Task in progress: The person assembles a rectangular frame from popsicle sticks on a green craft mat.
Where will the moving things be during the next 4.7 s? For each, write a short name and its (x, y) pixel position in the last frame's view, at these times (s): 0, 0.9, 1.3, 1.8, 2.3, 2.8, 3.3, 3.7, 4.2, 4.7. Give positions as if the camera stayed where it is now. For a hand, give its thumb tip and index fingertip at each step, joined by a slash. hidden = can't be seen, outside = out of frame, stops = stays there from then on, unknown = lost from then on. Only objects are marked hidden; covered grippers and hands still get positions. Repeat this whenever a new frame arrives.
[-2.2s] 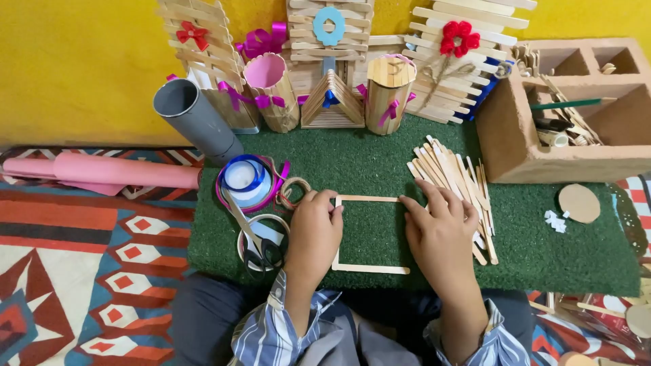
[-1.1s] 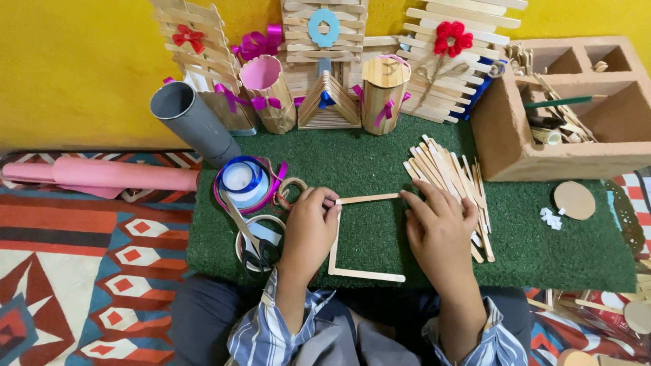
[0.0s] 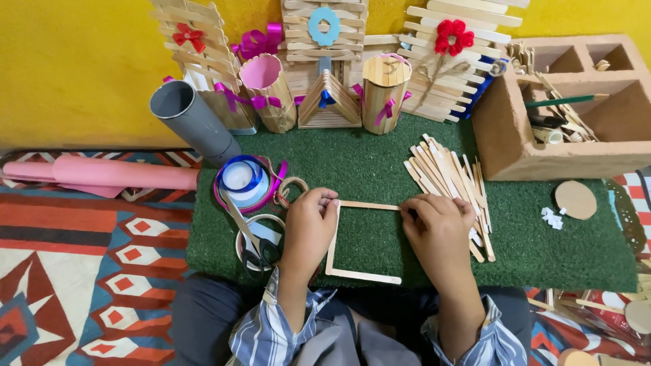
tan wooden popsicle stick: (372, 205) (371, 207) (373, 203) (371, 207) (371, 207) (374, 209) (368, 210) (369, 208) (356, 201) (360, 206)
pale wooden popsicle stick: (333, 238) (332, 239) (332, 238) (331, 238) (332, 236) (336, 224) (334, 218) (334, 208) (328, 232) (322, 256)
pale wooden popsicle stick: (364, 276) (363, 277) (362, 275) (362, 276) (361, 276) (361, 279) (359, 276) (357, 274) (350, 272) (354, 270)
left hand: (337, 205)/(339, 201) (335, 206)/(337, 197) (336, 204)/(338, 193) (336, 205)/(337, 192) (329, 200)/(335, 189) (328, 226)/(344, 204) (331, 221)/(338, 204) (339, 210)/(337, 194) (326, 201)/(327, 194) (330, 206)/(331, 194)
right hand: (404, 212)/(401, 208) (404, 213)/(402, 207) (412, 210)/(424, 183) (387, 208)/(383, 204) (387, 210)/(384, 200) (437, 211)/(432, 198) (425, 243)/(425, 234) (405, 255)/(404, 232) (410, 247)/(410, 229) (376, 277)/(378, 268)

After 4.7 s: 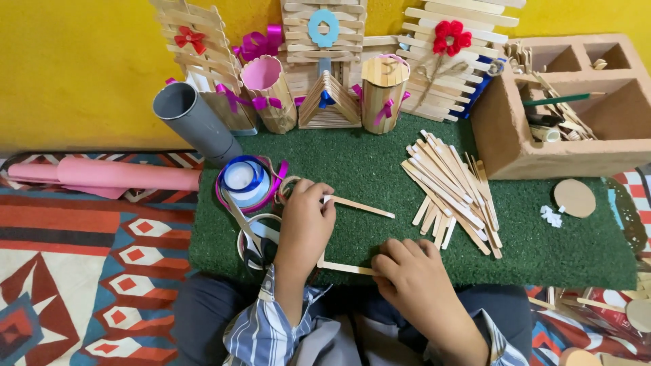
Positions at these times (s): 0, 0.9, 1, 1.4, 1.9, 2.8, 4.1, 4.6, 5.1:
tan wooden popsicle stick: (360, 206) (369, 195) (360, 202) (360, 201) (362, 200) (362, 201) (364, 196) stops
pale wooden popsicle stick: (322, 256) (327, 232) (327, 233) (327, 231) (328, 229) (328, 230) (326, 227) (330, 203) hidden
pale wooden popsicle stick: (354, 269) (354, 266) (354, 267) (354, 267) (355, 270) (355, 270) (356, 265) (359, 257) (363, 258)
left hand: (330, 206)/(331, 194) (338, 200)/(331, 181) (338, 198)/(333, 181) (339, 200)/(333, 180) (334, 197)/(333, 182) (332, 196)/(331, 181) (329, 193)/(325, 181) (327, 199)/(329, 183) (327, 222)/(337, 190)
right hand: (376, 276)/(378, 267) (384, 207)/(379, 203) (371, 214)/(366, 203) (376, 207)/(367, 202) (379, 206)/(367, 202) (377, 204)/(368, 200) (380, 287)/(378, 264) (392, 265)/(398, 238) (404, 271)/(400, 252)

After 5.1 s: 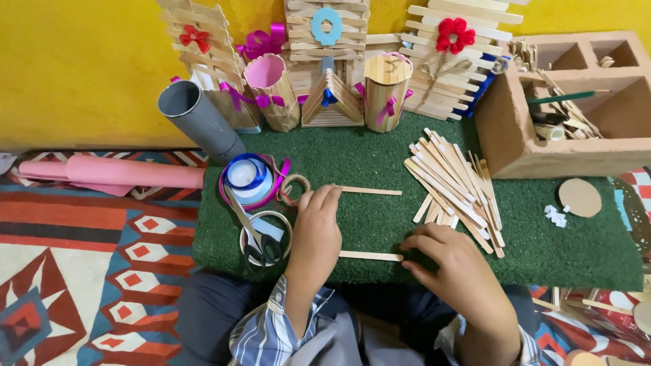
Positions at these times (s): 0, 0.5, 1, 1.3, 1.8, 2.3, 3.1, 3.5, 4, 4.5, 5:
pale wooden popsicle stick: (367, 255) (341, 255) stops
left hand: (331, 219)/(342, 188) (336, 216)/(340, 191) (341, 216)/(346, 193) (384, 252)/(390, 229) (399, 237)/(402, 231) (400, 263)/(407, 251) (403, 263)/(411, 252) (402, 261)/(407, 254) (398, 259)/(405, 247) stops
right hand: (408, 269)/(403, 250) (458, 225)/(463, 215) (459, 206)/(466, 199) (463, 203)/(469, 200) (398, 262)/(401, 259) (405, 256)/(408, 245) (407, 254)/(413, 247) (406, 253)/(409, 243) (404, 251)/(404, 242) (406, 249)/(410, 240) (400, 249)/(405, 242)

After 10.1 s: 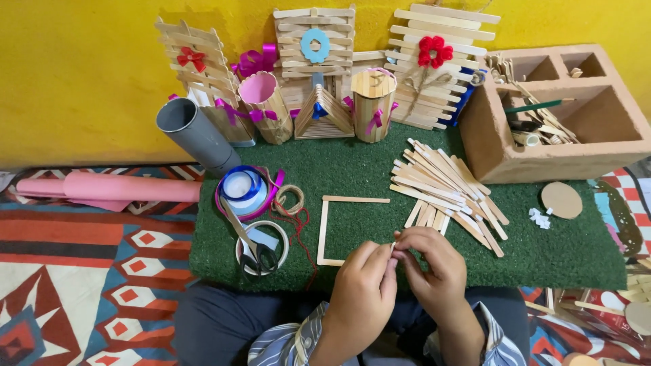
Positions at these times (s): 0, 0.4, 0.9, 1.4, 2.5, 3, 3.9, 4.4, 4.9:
popsicle stick with taped ends: (393, 247) (393, 247) (390, 246) (392, 246) (341, 228) (351, 225) (359, 256) (353, 248) (351, 247)
left hand: (392, 264)/(399, 253) (392, 264)/(398, 253) (392, 264)/(398, 252) (391, 266)/(397, 255) (325, 214)/(329, 209) (356, 226)/(357, 217) (383, 251)/(381, 242) stops
right hand: (393, 254)/(398, 247) (393, 255)/(398, 249) (396, 256)/(396, 246) (397, 257)/(397, 249) (553, 221)/(555, 212) (386, 252)/(387, 241) (386, 253)/(389, 244) (384, 258)/(385, 248) (384, 257)/(383, 246)

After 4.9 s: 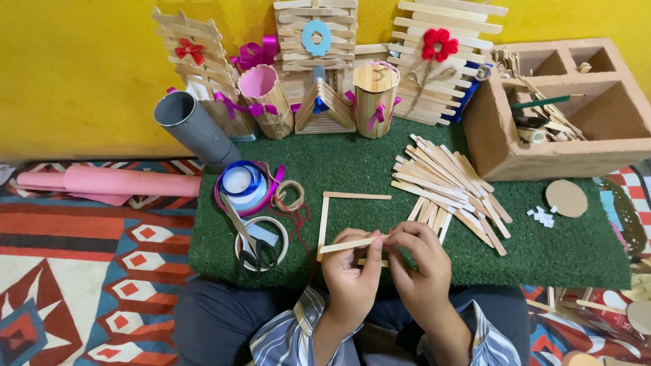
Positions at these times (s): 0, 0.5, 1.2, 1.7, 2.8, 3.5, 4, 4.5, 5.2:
popsicle stick with taped ends: (353, 243) (353, 241) (358, 248) (357, 247) (347, 205) (414, 246) (412, 239) (394, 238) (392, 237)
left hand: (383, 243)/(382, 240) (383, 239)/(384, 235) (386, 243)/(384, 237) (385, 243)/(386, 238) (361, 230)/(363, 211) (403, 267)/(414, 265) (363, 253)/(367, 236) (381, 273)/(376, 259) (385, 273)/(378, 260)
right hand: (387, 253)/(386, 243) (387, 245)/(392, 234) (387, 246)/(391, 236) (390, 247)/(392, 237) (548, 221)/(550, 216) (452, 240)/(435, 226) (416, 241)/(418, 211) (398, 239)/(394, 221) (396, 239)/(394, 222)

